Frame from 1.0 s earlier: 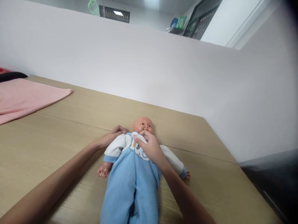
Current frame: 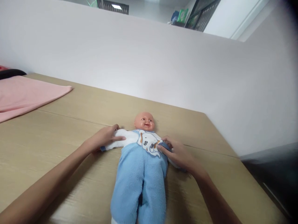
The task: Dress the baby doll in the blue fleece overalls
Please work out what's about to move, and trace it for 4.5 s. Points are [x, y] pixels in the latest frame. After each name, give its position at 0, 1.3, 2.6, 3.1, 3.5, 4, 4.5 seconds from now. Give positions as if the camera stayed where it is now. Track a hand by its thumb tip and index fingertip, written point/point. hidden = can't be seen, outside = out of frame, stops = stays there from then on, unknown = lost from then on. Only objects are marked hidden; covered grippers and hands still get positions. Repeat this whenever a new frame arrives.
left hand: [124, 138]/[120, 131] [167, 144]/[164, 145] [158, 136]/[160, 137] [157, 134]/[158, 136] [153, 134]/[156, 134] [150, 136]/[156, 135] [157, 139]/[157, 138]
right hand: [157, 144]/[159, 146] [162, 152]/[160, 149] [164, 138]/[161, 142] unknown

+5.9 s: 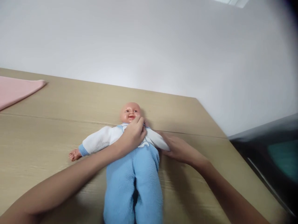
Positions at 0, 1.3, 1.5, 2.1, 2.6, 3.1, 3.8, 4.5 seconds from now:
blue fleece overalls: [133, 169] [133, 170] [132, 172] [132, 172] [132, 172] [132, 172] [131, 169] [125, 168]
left hand: [142, 127]/[146, 127] [109, 143]/[109, 146] [105, 155]/[105, 149] outside/[104, 208] outside [128, 206]/[133, 191] [155, 139]/[156, 131] [130, 119]/[125, 125]
right hand: [159, 148]/[152, 132] [149, 155]/[157, 150] [161, 158]/[165, 156] outside/[144, 212] outside/[144, 218] [176, 176]/[180, 157] [166, 144]/[171, 129] [141, 147]/[134, 144]

